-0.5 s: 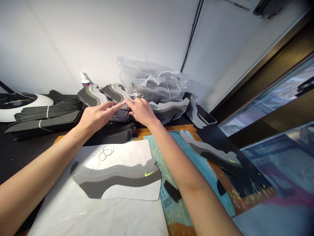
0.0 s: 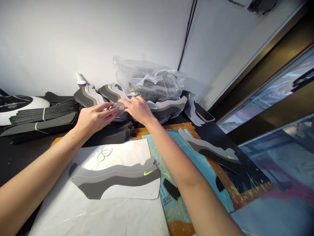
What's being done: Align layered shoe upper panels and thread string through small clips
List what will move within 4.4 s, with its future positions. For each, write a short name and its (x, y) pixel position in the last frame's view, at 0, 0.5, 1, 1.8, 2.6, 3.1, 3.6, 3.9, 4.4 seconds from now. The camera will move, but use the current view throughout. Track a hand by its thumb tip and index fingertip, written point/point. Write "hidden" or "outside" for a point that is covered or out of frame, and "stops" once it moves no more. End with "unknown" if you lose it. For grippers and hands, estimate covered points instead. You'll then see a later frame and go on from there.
right hand: (125, 108)/(120, 100) (124, 107)/(119, 101) (126, 114)/(119, 102) (123, 108)/(121, 103) (122, 108)/(123, 107) (123, 109)/(126, 110) (126, 114)/(126, 112) (124, 109)/(125, 109) (126, 112)/(125, 113)

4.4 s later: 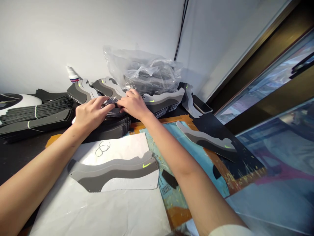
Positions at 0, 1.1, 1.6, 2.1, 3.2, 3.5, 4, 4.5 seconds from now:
left hand: (107, 106)/(112, 106) (112, 108)/(114, 105) (110, 108)/(115, 104) (113, 108)/(116, 106) (113, 111)/(115, 107) (113, 109)/(116, 107) (117, 112)/(116, 106) (113, 109)/(115, 106)

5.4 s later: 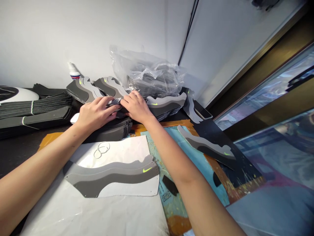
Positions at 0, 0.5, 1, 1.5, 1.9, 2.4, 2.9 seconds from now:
stack of grey wavy shoe panels: (91, 94) (91, 94) (90, 94) (90, 93) (84, 90) (84, 92) (90, 97)
left hand: (117, 111)/(117, 108) (119, 113)/(117, 107) (117, 112)/(117, 108) (118, 112)/(118, 106) (109, 105)/(107, 91) (65, 90)/(83, 77) unknown
right hand: (125, 107)/(122, 105) (123, 104)/(123, 105) (125, 105)/(122, 105) (126, 107)/(122, 105) (115, 105)/(113, 97) (82, 115)/(93, 92) (87, 109)/(97, 93)

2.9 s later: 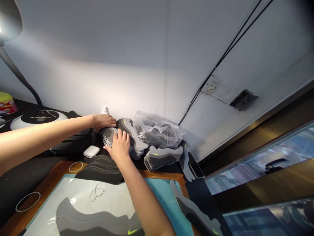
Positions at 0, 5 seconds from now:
stack of grey wavy shoe panels: (109, 135) (109, 148)
grey shoe panel with neon swoosh: (97, 223) (102, 214)
right hand: (103, 145)/(115, 132) (189, 215)/(193, 201)

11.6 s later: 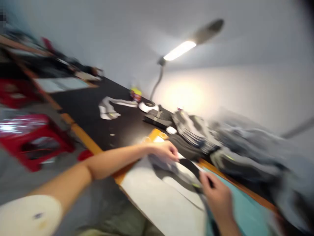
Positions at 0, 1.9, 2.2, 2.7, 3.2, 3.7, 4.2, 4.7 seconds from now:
black curved overlay panel: (190, 167) (173, 180) (173, 180) (172, 182) (181, 186) (184, 190) stops
right hand: (200, 175)/(199, 181) (199, 192)/(200, 193) (198, 193)/(200, 194) (199, 193)/(200, 195) (199, 192)/(200, 194) (205, 193)/(204, 193) (206, 192)/(207, 194) (209, 192)/(205, 189)

